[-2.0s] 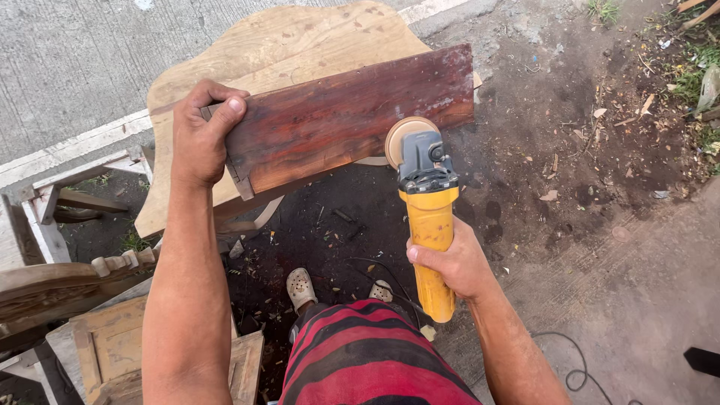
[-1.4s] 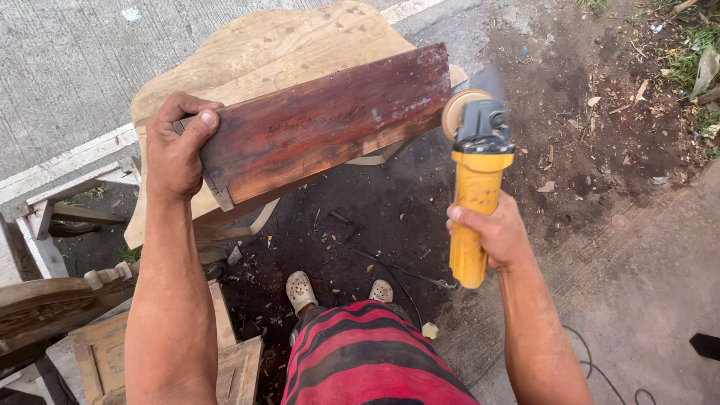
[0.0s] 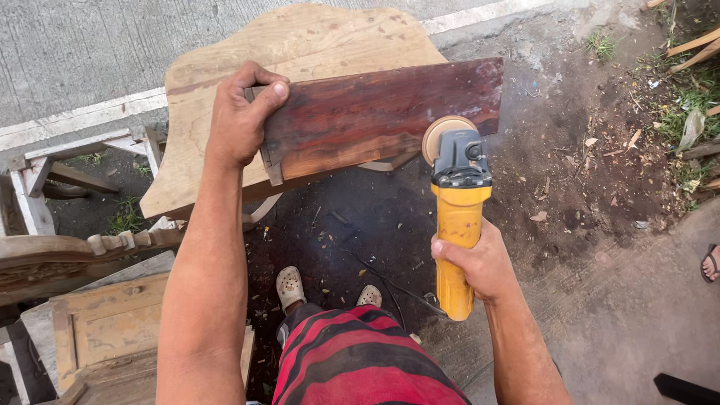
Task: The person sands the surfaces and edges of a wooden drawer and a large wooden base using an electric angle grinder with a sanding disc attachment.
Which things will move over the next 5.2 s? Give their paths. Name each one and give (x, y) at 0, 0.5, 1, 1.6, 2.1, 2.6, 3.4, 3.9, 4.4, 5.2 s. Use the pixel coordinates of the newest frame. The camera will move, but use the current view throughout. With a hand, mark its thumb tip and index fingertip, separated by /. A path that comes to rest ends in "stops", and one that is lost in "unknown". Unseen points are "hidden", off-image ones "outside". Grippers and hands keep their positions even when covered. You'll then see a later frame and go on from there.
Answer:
dark red wooden drawer: (380, 117) (373, 115) (346, 119) (337, 128) (368, 117) (376, 116) (379, 119) (344, 120) (321, 121) (354, 122)
yellow angle grinder: (459, 213) (519, 206) (421, 226) (501, 209) (473, 238) (420, 235) (477, 207) (382, 239) (495, 217) (430, 225)
left hand: (285, 88)/(281, 91) (268, 88)/(267, 89) (257, 95)/(256, 95) (248, 108)/(245, 108) (279, 97)/(271, 94) (299, 93)/(288, 83) (302, 96)/(284, 96) unknown
right hand: (437, 246)/(441, 227) (494, 227)/(491, 214) (408, 264)/(406, 231) (480, 225)/(484, 215) (457, 271)/(450, 242) (410, 277)/(405, 237) (456, 231)/(461, 218) (377, 293)/(384, 260) (472, 239)/(474, 221) (415, 257)/(419, 223)

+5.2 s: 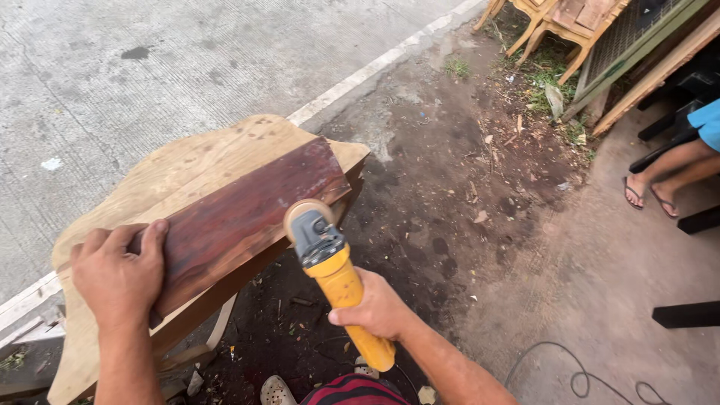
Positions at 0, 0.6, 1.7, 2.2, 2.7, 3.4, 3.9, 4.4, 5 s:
dark red wooden drawer: (242, 219) (244, 221) (242, 228) (244, 219) (246, 211) (231, 230) stops
yellow angle grinder: (336, 281) (385, 239) (366, 245) (389, 287) (389, 293) (316, 289) (328, 294) (337, 270) (316, 280)
left hand: (155, 230)/(139, 235) (154, 232)/(138, 239) (147, 244)/(132, 252) unknown
right hand: (332, 318)/(329, 283) (374, 265)/(375, 252) (355, 275)/(356, 258) (381, 326)/(379, 296) (384, 333)/(379, 304) (315, 332)/(311, 305) (326, 337)/(321, 315) (330, 309)/(329, 285) (312, 322)/(310, 295)

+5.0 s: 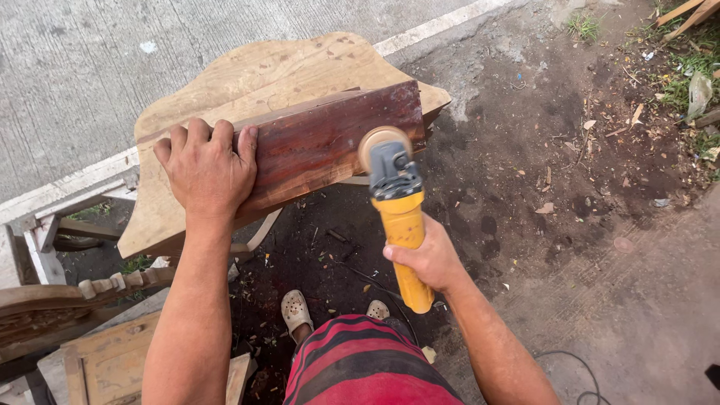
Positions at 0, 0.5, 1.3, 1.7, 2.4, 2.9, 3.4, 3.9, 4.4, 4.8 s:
yellow angle grinder: (399, 216) (466, 201) (430, 210) (464, 197) (412, 240) (399, 249) (435, 225) (413, 229) (431, 215) (437, 206)
left hand: (252, 129)/(225, 142) (251, 131)/(226, 144) (252, 136)/(226, 148) stops
right hand: (387, 254)/(389, 229) (444, 227)/(444, 215) (413, 240)/(415, 223) (443, 224)/(442, 214) (410, 273)/(401, 253) (396, 283)/(387, 262) (418, 257)/(417, 242) (403, 258)/(401, 242) (414, 240)/(415, 229) (417, 234)/(418, 224)

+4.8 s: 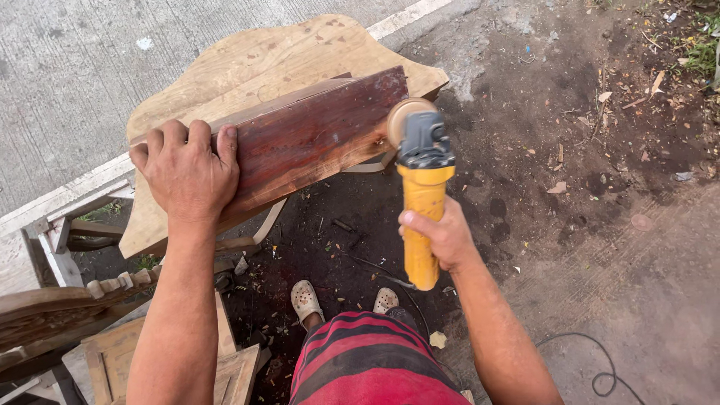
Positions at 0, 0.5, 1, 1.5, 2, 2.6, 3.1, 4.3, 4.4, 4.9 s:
dark red wooden drawer: (315, 137) (311, 136) (313, 139) (313, 134) (313, 137) (310, 137) (315, 140) (275, 97) (274, 108) (266, 118)
yellow angle grinder: (423, 189) (413, 212) (416, 214) (422, 199) (364, 243) (424, 201) (447, 204) (338, 233) (327, 231) (316, 222)
left hand: (225, 132)/(202, 147) (227, 130)/(203, 146) (224, 137)/(201, 152) (229, 131)/(204, 147) (233, 128)/(206, 141) (230, 126)/(204, 139) (234, 139)/(213, 143) (175, 91)/(170, 101) (176, 96)/(171, 106) (176, 111)/(170, 119)
right hand: (403, 219)/(405, 208) (406, 241)/(402, 226) (408, 238)/(401, 225) (414, 224)/(406, 215) (359, 272)/(359, 255) (411, 219)/(409, 209) (431, 224)/(429, 211) (323, 274)/(330, 254) (313, 271)/(320, 252) (305, 260)/(314, 238)

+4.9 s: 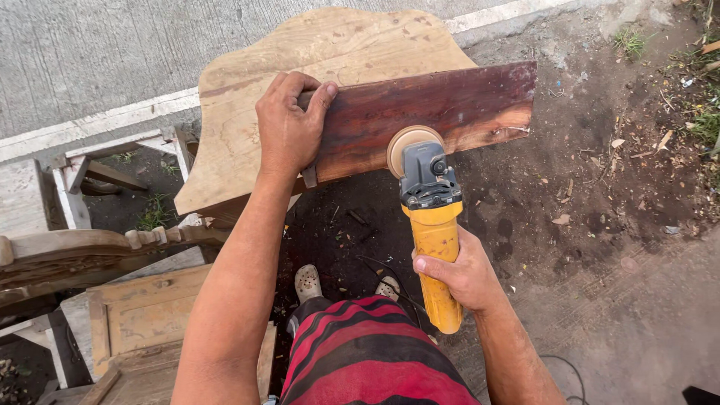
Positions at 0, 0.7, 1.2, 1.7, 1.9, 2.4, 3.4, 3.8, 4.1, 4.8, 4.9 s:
dark red wooden drawer: (416, 115) (428, 125) (416, 121) (407, 121) (410, 121) (416, 128) (414, 128) (418, 130) (420, 126) (410, 122) (409, 120)
yellow angle grinder: (431, 225) (516, 211) (406, 233) (402, 229) (421, 228) (478, 217) (432, 227) (474, 214) (510, 216) (379, 238) (379, 235)
left hand: (331, 86)/(318, 91) (335, 90)/(324, 95) (314, 77)/(309, 95) (314, 75)/(309, 98) (314, 75)/(309, 100) (320, 78)/(310, 104) (316, 81)/(307, 105) (319, 81)/(306, 105) (315, 74)/(310, 94) (303, 72)/(314, 88) (304, 72)/(315, 89)
right hand: (417, 260)/(421, 240) (493, 230)/(493, 219) (398, 276)/(398, 249) (388, 269)/(393, 247) (406, 262)/(410, 243) (459, 240)/(461, 228) (414, 258)/(417, 241) (452, 239)/(454, 226) (486, 235)/(482, 221) (368, 283)/(371, 254) (370, 279)/(373, 251)

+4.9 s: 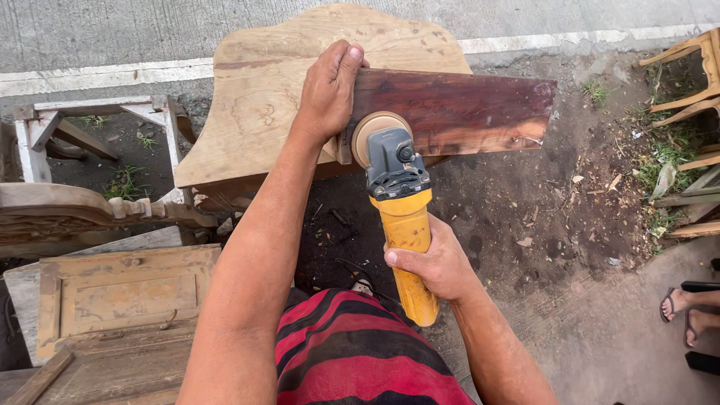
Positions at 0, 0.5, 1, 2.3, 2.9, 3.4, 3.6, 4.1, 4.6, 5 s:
dark red wooden drawer: (444, 114) (447, 114) (427, 92) (529, 115) (529, 115) (529, 115) (529, 115) hidden hidden hidden
yellow angle grinder: (402, 216) (464, 207) (530, 266) (504, 358) outside outside outside (509, 404) (492, 402) (507, 399)
left hand: (357, 49)/(358, 69) (357, 48)/(359, 70) (338, 17)/(328, 25) (346, 306)/(342, 289) (348, 275)/(338, 260) (361, 350)/(353, 335) (335, 390)/(327, 373) (348, 381)/(345, 365) (365, 346)/(368, 336) (368, 333)/(374, 326)
right hand: (389, 256)/(392, 232) (442, 234)/(442, 223) (522, 269)/(510, 258) (525, 351)/(506, 337) outside/(525, 398) outside/(507, 401) outside/(523, 399) (527, 400)/(509, 386) (515, 395)/(497, 380) (523, 396)/(505, 381)

